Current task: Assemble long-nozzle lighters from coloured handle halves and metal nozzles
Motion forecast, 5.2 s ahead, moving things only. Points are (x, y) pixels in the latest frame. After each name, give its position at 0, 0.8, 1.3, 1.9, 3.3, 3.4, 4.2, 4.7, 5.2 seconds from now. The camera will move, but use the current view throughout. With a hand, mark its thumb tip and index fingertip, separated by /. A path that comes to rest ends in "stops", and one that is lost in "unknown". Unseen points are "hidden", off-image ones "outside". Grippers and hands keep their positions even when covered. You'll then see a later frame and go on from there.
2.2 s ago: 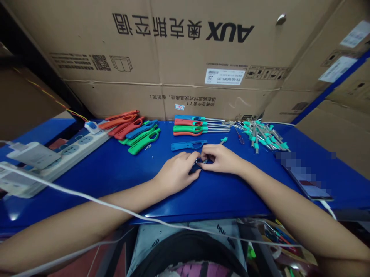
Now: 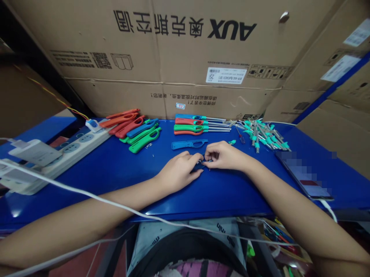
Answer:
metal nozzle with green tip: (228, 145) (228, 144) (225, 144) (225, 144) (227, 144) (227, 145) (222, 155) (220, 156) (219, 157)
left hand: (200, 171)/(202, 162) (201, 171)/(203, 162) (200, 171)/(202, 162) (199, 171)/(202, 162) (199, 170)/(200, 163) (199, 170)/(200, 163) (197, 167)/(199, 165) (193, 163)/(199, 161) (193, 163)/(199, 161)
right hand: (206, 164)/(208, 163) (209, 164)/(208, 163) (206, 165)/(205, 165) (204, 164)/(204, 163) (205, 162)/(203, 164) (205, 164)/(202, 165) (213, 162)/(211, 163) (212, 162)/(211, 162) (210, 164)/(206, 162)

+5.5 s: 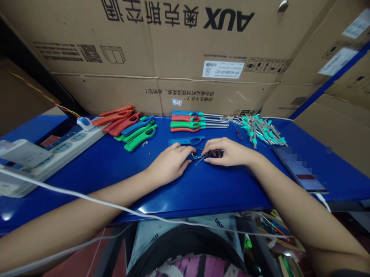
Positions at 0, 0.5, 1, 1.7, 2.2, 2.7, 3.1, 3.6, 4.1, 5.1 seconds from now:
metal nozzle with green tip: (216, 154) (215, 155) (215, 155) (215, 156) (215, 156) (225, 154) stops
small green trigger piece: hidden hidden hidden hidden hidden hidden hidden hidden (225, 127) (221, 139)
right hand: (207, 161)/(202, 158) (206, 162)/(200, 159) (205, 162)/(200, 159) (205, 162)/(200, 161) (206, 162)/(200, 160) (210, 147)/(207, 146) (244, 131)/(245, 125) (246, 131)/(243, 130) (229, 125)/(230, 127) (220, 134)/(220, 135)

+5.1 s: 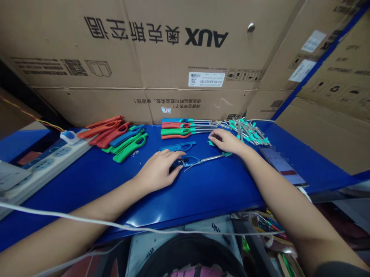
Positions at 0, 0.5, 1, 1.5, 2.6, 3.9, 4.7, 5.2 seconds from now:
metal nozzle with green tip: (216, 157) (216, 157) (207, 157) (204, 160) (202, 162) (210, 159) (210, 146) (208, 146)
open blue handle half: (184, 162) (183, 162) (178, 163) (177, 164) (178, 165) (184, 164) (183, 168) (185, 169)
small green trigger piece: (211, 143) (208, 143) (189, 159) (187, 160) (186, 162) hidden (189, 163) (189, 163)
left hand: (182, 166)/(187, 157) (181, 167)/(184, 157) (180, 167)/(182, 161) (181, 168)/(183, 161) (180, 168)/(183, 162) (180, 169)/(187, 162) (188, 172)/(187, 165) (189, 174)/(189, 167)
right hand: (209, 138)/(210, 140) (210, 145)/(213, 146) (195, 159)/(194, 162) (192, 160)/(194, 164) (192, 163)/(193, 167) (192, 171)/(190, 168) (191, 167)/(196, 167) (191, 168)/(197, 168)

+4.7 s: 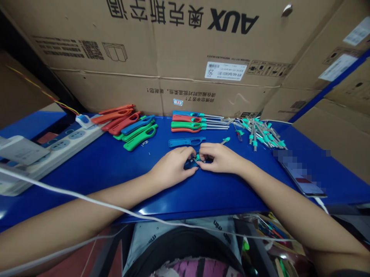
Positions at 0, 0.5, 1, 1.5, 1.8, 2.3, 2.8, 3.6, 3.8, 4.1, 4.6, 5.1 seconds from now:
metal nozzle with green tip: (223, 143) (220, 143) (218, 142) (216, 142) (216, 142) (219, 141) (219, 153) (221, 155) (230, 155) stops
open blue handle half: (191, 162) (193, 164) (193, 164) (192, 164) (192, 164) (194, 162) (195, 159) (192, 156) (194, 154) stops
left hand: (196, 167)/(196, 160) (197, 169)/(197, 162) (198, 169)/(197, 162) (197, 169)/(198, 160) (197, 169)/(196, 163) (196, 171)/(195, 166) (192, 167)/(194, 163) (189, 162)/(197, 160) (188, 159)/(196, 157) (185, 159)/(195, 156) (188, 157)/(196, 150) (192, 159)/(198, 151)
right hand: (200, 163)/(204, 163) (199, 164)/(206, 164) (201, 163)/(203, 165) (202, 166)/(200, 165) (201, 164)/(200, 164) (202, 161)/(200, 164) (210, 157)/(208, 158) (209, 158)/(210, 160) (216, 139)/(214, 139) (254, 125)/(252, 121) (255, 129)/(254, 124) (242, 126)/(241, 124)

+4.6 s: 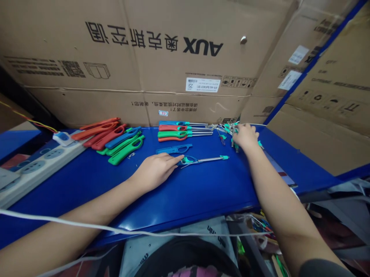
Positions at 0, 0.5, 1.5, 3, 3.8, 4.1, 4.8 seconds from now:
small igniter with white wire: hidden hidden (167, 145) (177, 153) (176, 152) (179, 152) (180, 153)
left hand: (175, 165)/(183, 157) (179, 166)/(185, 158) (175, 150)/(178, 147) (180, 157)/(176, 161) (173, 151)/(176, 159) (176, 154)/(178, 155) (177, 156)/(179, 155)
right hand: (235, 133)/(234, 128) (224, 131)/(223, 129) (179, 152)/(177, 150) (185, 163)/(187, 164) (183, 157)/(182, 157) (183, 155)/(183, 156) (183, 154)/(184, 156)

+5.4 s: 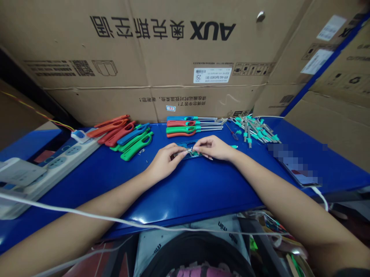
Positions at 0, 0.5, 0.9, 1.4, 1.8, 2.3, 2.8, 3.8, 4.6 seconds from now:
small igniter with white wire: (189, 150) (190, 152) (189, 152) (190, 152) (190, 152) (190, 151) (189, 150) (185, 155) (186, 157)
left hand: (187, 153)/(189, 152) (188, 154)/(190, 153) (188, 154)/(191, 153) (189, 154)/(191, 153) (189, 154)/(192, 155) (189, 154)/(190, 150) (189, 152)/(191, 151) (183, 157)/(184, 158) (182, 158)/(184, 158)
right hand: (192, 151)/(194, 152) (192, 151)/(193, 153) (191, 152)/(193, 154) (190, 151)/(196, 152) (188, 152)/(195, 153) (187, 148)/(196, 152) (187, 149)/(194, 151) (194, 139)/(193, 143) (189, 154)/(189, 151)

